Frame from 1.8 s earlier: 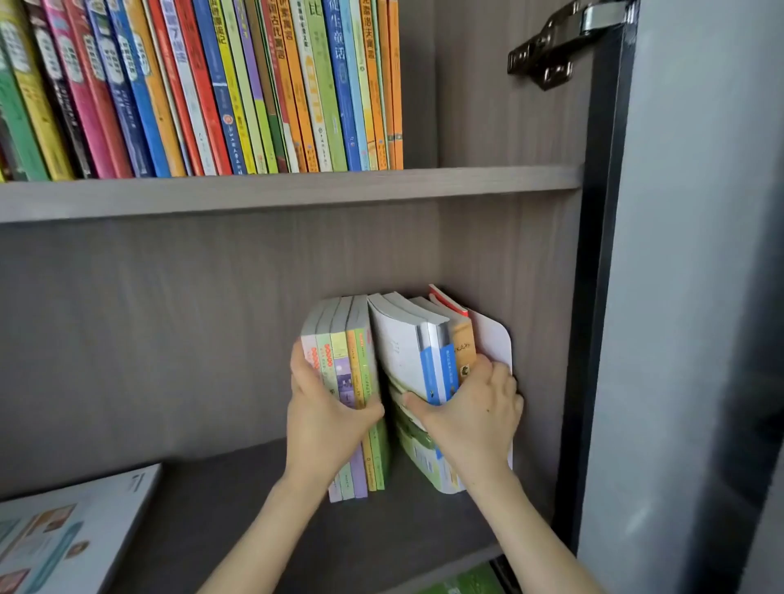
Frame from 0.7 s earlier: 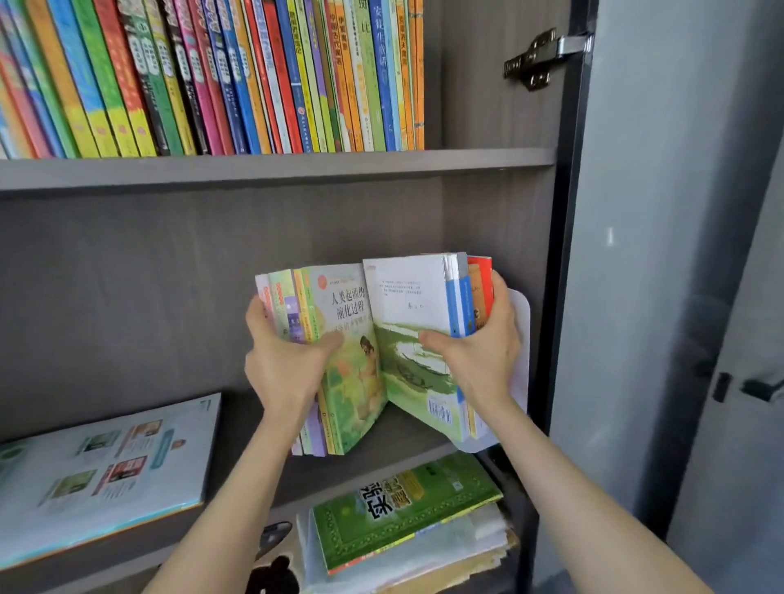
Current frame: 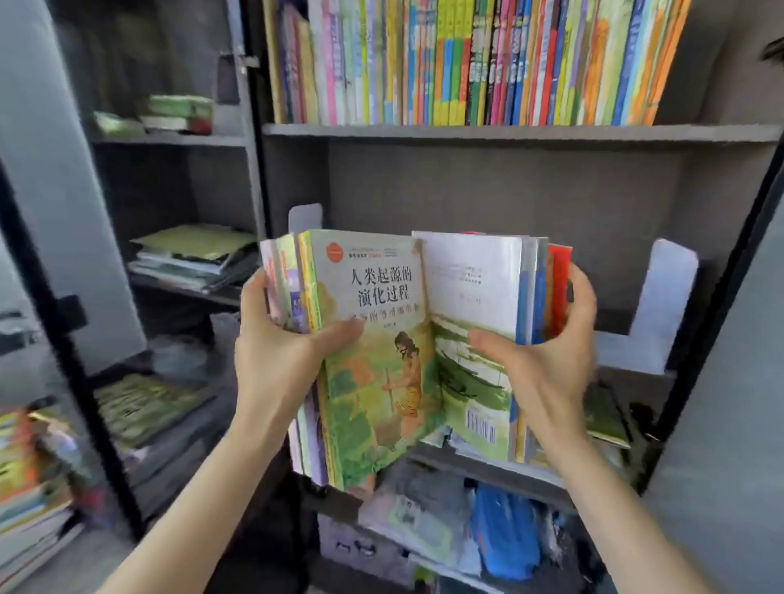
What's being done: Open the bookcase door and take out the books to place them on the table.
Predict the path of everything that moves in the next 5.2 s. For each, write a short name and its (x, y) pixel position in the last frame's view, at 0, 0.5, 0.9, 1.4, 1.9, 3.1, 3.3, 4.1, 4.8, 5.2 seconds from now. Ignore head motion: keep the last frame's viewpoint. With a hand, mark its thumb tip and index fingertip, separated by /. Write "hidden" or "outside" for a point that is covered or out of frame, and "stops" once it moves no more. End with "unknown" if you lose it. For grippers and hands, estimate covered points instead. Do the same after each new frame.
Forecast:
stack of pastel paperbacks with green illustrated cover: (355, 355) outside outside outside outside outside outside outside outside outside
stack of books with red cover: (496, 343) outside outside outside outside outside outside outside outside outside
left hand: (364, 327)/(295, 268) outside unknown
right hand: (468, 335)/(557, 263) outside/(112, 474) outside outside outside outside outside/(47, 591) outside/(38, 583) outside/(64, 559) outside

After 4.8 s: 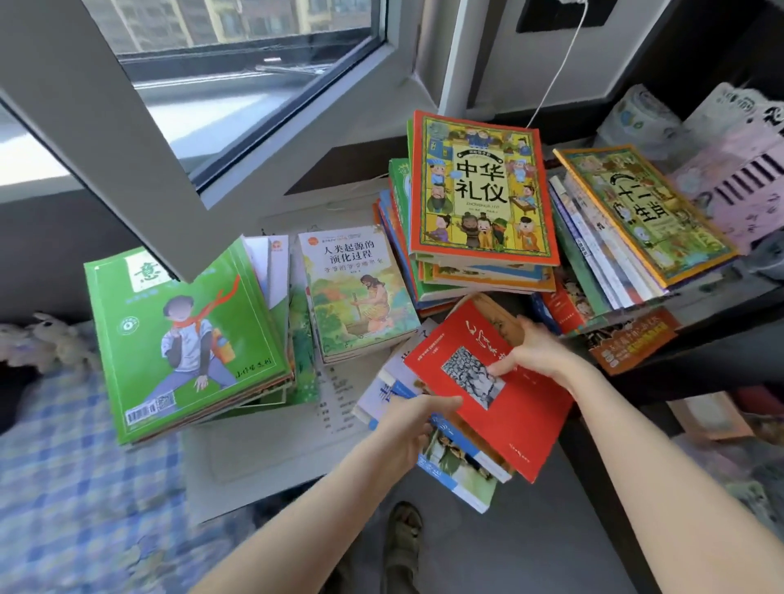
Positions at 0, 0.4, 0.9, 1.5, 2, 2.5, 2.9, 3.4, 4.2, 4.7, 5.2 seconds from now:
stack of books with red cover: (478, 394) (466, 411) (437, 427) (427, 422) (451, 395) (448, 389) (446, 395) (468, 384) stops
left hand: (465, 405)/(443, 409) (454, 398)/(425, 399) (436, 441)/(425, 449) (436, 441)/(428, 440) (437, 395)/(421, 368) (425, 354)/(440, 325) (436, 352)/(450, 329) outside outside outside outside
right hand: (484, 374)/(516, 317) (467, 394)/(475, 358) (452, 411)/(471, 353) (435, 426)/(445, 386) (444, 417)/(445, 413) (454, 403)/(450, 401) (495, 408)/(498, 409) outside unknown

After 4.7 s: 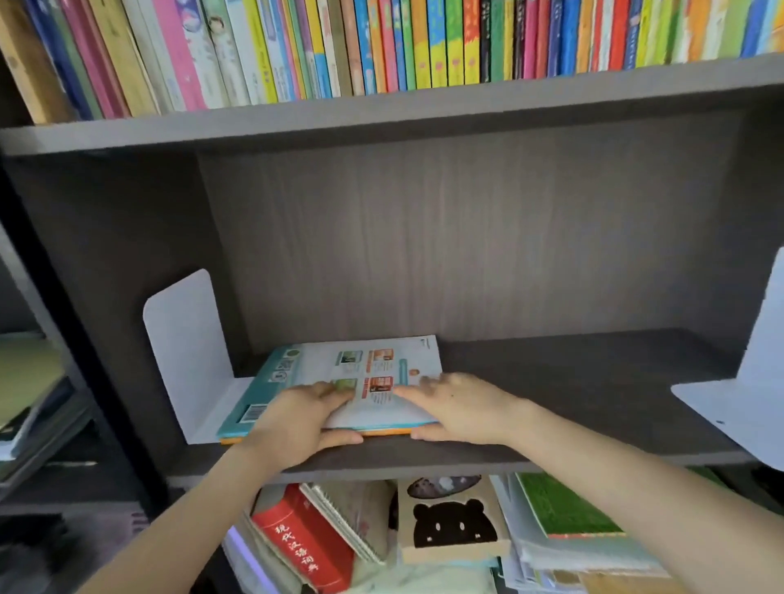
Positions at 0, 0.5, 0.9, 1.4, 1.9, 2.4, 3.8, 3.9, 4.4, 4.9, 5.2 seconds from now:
white and orange phonics workbooks: (341, 385) (344, 377) (534, 332) outside hidden hidden hidden hidden hidden hidden hidden
white metal bookend: (760, 386) (760, 386) (760, 386) (760, 386) (760, 386) (760, 386) (760, 386) (760, 386) outside (706, 350) (464, 354)
left hand: (364, 434)/(357, 384) (333, 384)/(341, 364) (457, 346)/(427, 386) unknown
right hand: (411, 427)/(395, 382) (441, 386)/(431, 374) (659, 312)/(735, 183) unknown

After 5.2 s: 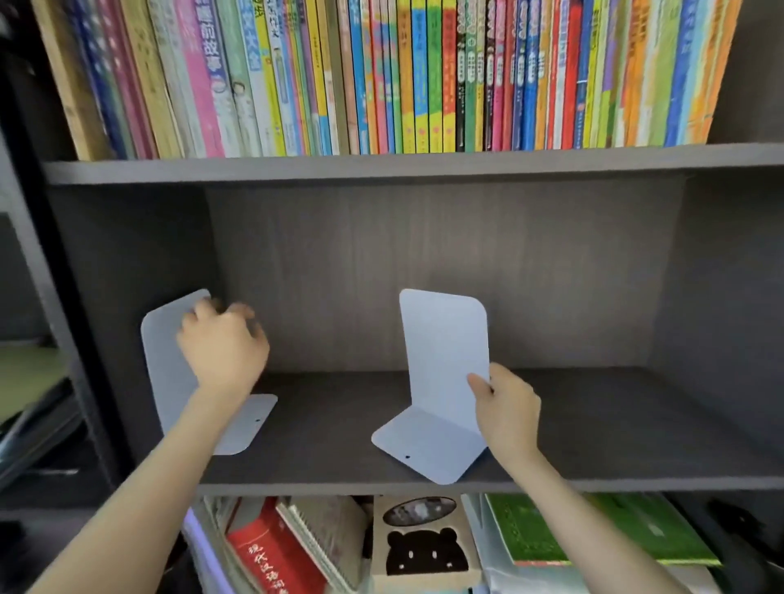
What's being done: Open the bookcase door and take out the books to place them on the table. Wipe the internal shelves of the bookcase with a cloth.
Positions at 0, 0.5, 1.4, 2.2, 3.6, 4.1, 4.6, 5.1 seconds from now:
white metal bookend: (441, 380) (389, 395) outside hidden hidden hidden hidden hidden
white metal bookend: (178, 374) (244, 378) outside hidden hidden hidden hidden hidden
left hand: (244, 330)/(242, 322) (217, 313)/(218, 304) outside unknown
right hand: (476, 374)/(483, 396) (418, 378)/(430, 402) outside unknown

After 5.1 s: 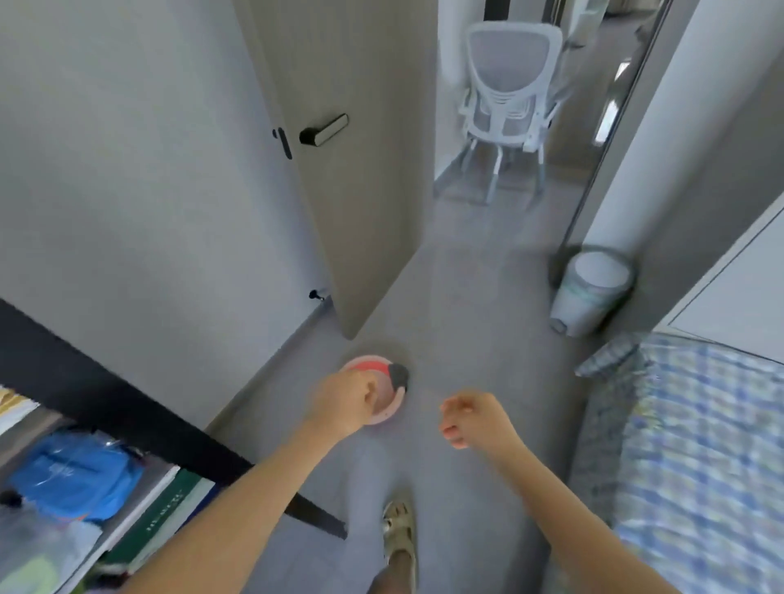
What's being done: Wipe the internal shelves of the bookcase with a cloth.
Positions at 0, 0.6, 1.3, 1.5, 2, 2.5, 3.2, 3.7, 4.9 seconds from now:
gray cleaning cloth: (399, 376) (399, 376) (399, 376) (400, 376) (407, 331) (385, 244) (369, 326) hidden hidden
left hand: (385, 385)/(372, 398) (382, 332)/(381, 338) (392, 365)/(388, 365) (394, 370)/(387, 371) (405, 323)/(403, 333) (380, 246)/(377, 242) (294, 316)/(316, 337) unknown
right hand: (450, 421)/(440, 420) (451, 320)/(444, 317) (423, 359)/(422, 363) (420, 366)/(418, 371) (406, 326)/(406, 327) (385, 240)/(391, 245) (326, 298)/(332, 313) unknown

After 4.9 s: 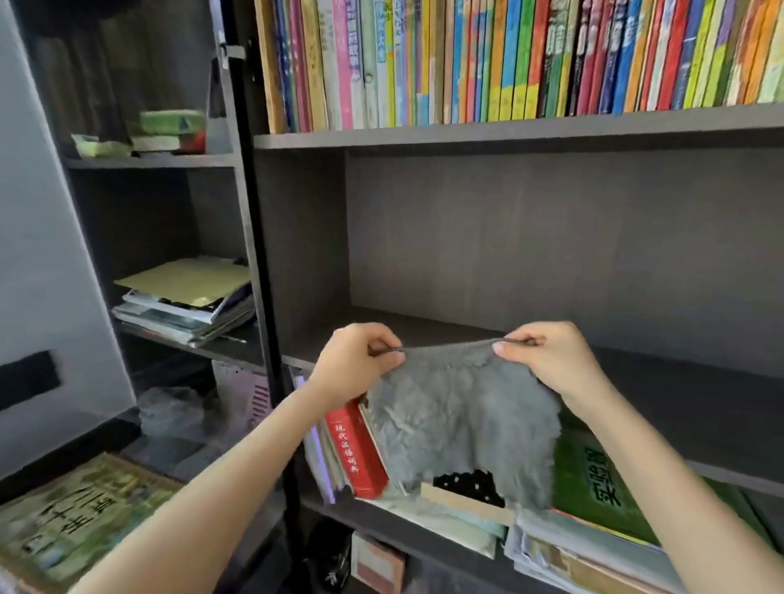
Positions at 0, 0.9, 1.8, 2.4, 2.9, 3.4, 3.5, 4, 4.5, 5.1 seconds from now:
gray cleaning cloth: (466, 416) (399, 338) (382, 318) (358, 310) (364, 310) (413, 326) (446, 326) (469, 347) (357, 310) (609, 349)
left hand: (401, 354)/(401, 352) (350, 299)/(355, 294) (299, 289)/(308, 286) (300, 278)/(304, 252) (309, 274)/(315, 253) (309, 277)/(318, 256) (309, 280)/(317, 257) (318, 283)/(317, 262) (305, 286)/(314, 276) (407, 328)/(420, 318)
right hand: (487, 346)/(494, 346) (387, 340)/(384, 330) (354, 325)/(353, 316) (341, 310)/(345, 310) (360, 313)/(362, 308) (411, 329)/(411, 324) (436, 329)/(447, 320) (467, 350)/(475, 341) (350, 313)/(355, 309) (602, 352)/(609, 343)

